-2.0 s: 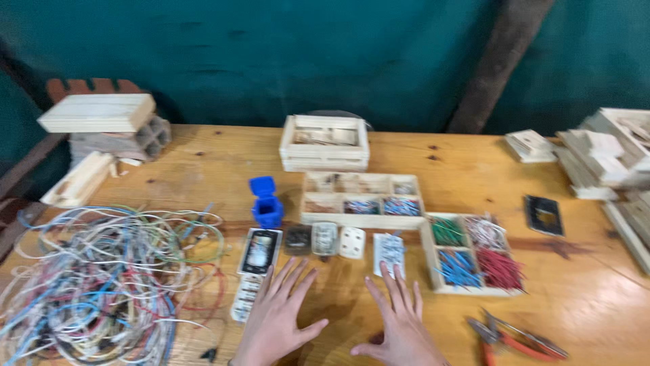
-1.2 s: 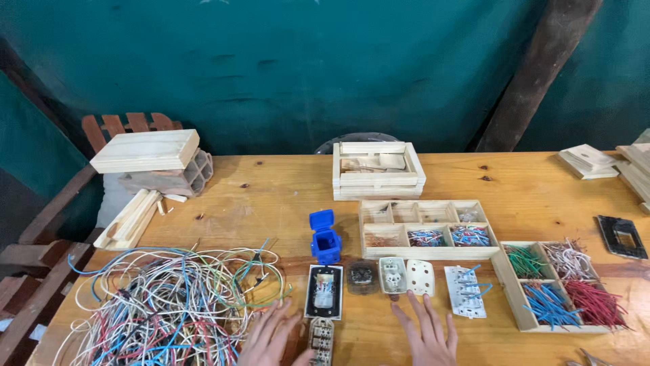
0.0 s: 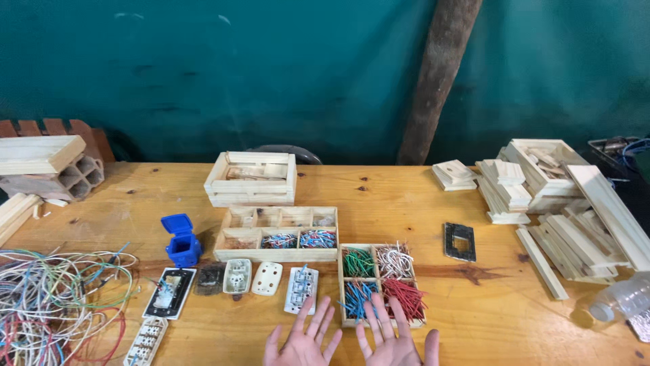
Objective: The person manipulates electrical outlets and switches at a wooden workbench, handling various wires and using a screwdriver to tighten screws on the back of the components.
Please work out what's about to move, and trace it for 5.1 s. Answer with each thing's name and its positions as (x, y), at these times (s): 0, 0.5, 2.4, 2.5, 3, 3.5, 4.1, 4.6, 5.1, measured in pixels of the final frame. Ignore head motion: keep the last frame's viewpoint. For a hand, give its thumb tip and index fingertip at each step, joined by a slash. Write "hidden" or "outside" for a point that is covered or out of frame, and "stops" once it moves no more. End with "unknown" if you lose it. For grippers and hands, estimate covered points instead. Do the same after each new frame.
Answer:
white triple outlet module: (302, 290) (302, 290) (302, 290) (302, 290) (302, 290) (301, 288) (273, 342) (266, 364) (265, 357)
left hand: (281, 324)/(312, 295) (308, 363)/(306, 326) outside outside outside (289, 313)/(289, 284) outside outside/(256, 333) outside/(255, 340)
right hand: (434, 328)/(390, 297) (350, 338)/(354, 301) outside outside outside (278, 316)/(311, 290) outside/(287, 328) outside/(327, 346) outside/(437, 364)

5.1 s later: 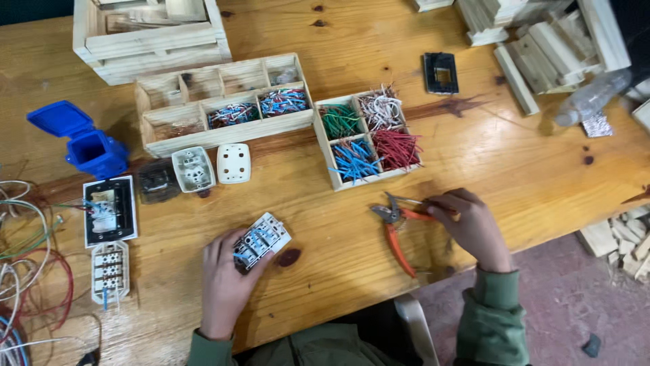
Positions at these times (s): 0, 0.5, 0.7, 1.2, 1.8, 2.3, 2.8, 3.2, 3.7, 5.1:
white triple outlet module: (261, 242) (253, 241) (251, 237) stops
orange-handled screwdriver: (427, 204) (369, 241) (345, 256) (303, 258) (294, 252) (294, 247) (294, 252) (296, 256) (295, 245) (299, 254)
left hand: (270, 256)/(245, 231) (271, 250)/(232, 217) (268, 247)/(227, 215) (266, 247)/(223, 214) (264, 245)/(217, 212) (265, 247)/(212, 214) (263, 245)/(208, 210) stops
right hand: (434, 207)/(433, 201) (452, 228)/(451, 218) (364, 268)/(360, 257) (309, 268)/(313, 258) (304, 263)/(320, 274) (304, 263)/(299, 239) (305, 263)/(313, 262) (305, 266)/(315, 245) (310, 261)/(312, 246) (302, 264)/(312, 251)

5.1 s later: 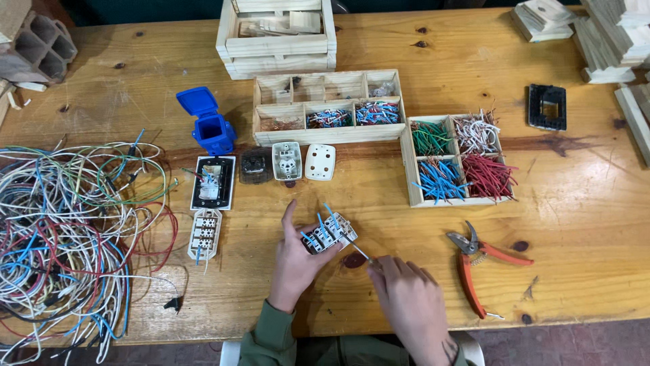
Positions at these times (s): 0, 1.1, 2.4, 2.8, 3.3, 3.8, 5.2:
orange-handled screwdriver: (370, 260) hidden (366, 274) (366, 271) (362, 264) (368, 261) (360, 264)
short blue wire: (330, 211) (450, 191) hidden hidden hidden hidden hidden
short blue wire: (322, 224) (329, 239) (328, 231) (325, 230) (319, 223) stops
left hand: (340, 245)/(294, 200) (346, 257)/(307, 209) (341, 255)/(308, 205) (340, 254)/(306, 204) (337, 252)/(301, 203) (334, 249)/(294, 202) (334, 251)/(296, 202)
right hand: (371, 271)/(381, 260) (437, 193)/(444, 196) (365, 285)/(373, 276) (370, 277)/(375, 280) (363, 277)/(367, 263) (375, 270)/(378, 256) (363, 270)/(370, 264)

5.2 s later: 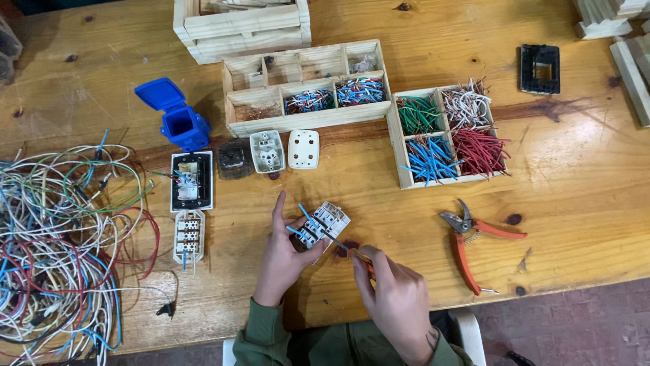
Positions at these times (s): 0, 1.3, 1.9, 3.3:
right hand: (357, 260)/(364, 254) (352, 262)/(360, 253) (348, 260)/(352, 248) (365, 267)/(369, 250)

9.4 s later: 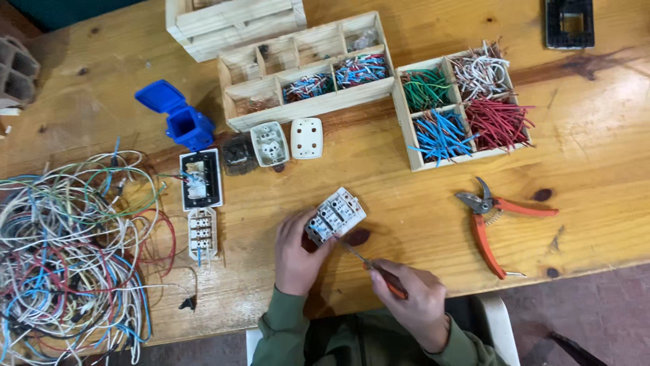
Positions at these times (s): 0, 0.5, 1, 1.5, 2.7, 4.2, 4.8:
orange-handled screwdriver: (372, 266) (364, 256) (357, 256) (352, 253) (353, 249) (388, 194) (388, 194)
short blue wire: (311, 222) (306, 214) (309, 215) (310, 216) (307, 214) hidden (439, 146)
left hand: (334, 236)/(315, 211) (333, 233)/(313, 205) (334, 232)/(313, 207) (335, 233)/(313, 208) (332, 234)/(313, 208) (342, 236)/(312, 208) (348, 239)/(320, 207)
right hand: (373, 272)/(377, 262) (363, 259)/(370, 254) (364, 256)/(369, 254) (365, 257)/(386, 280) (369, 259)/(374, 247) (347, 232)/(354, 218) (429, 144)/(437, 151)

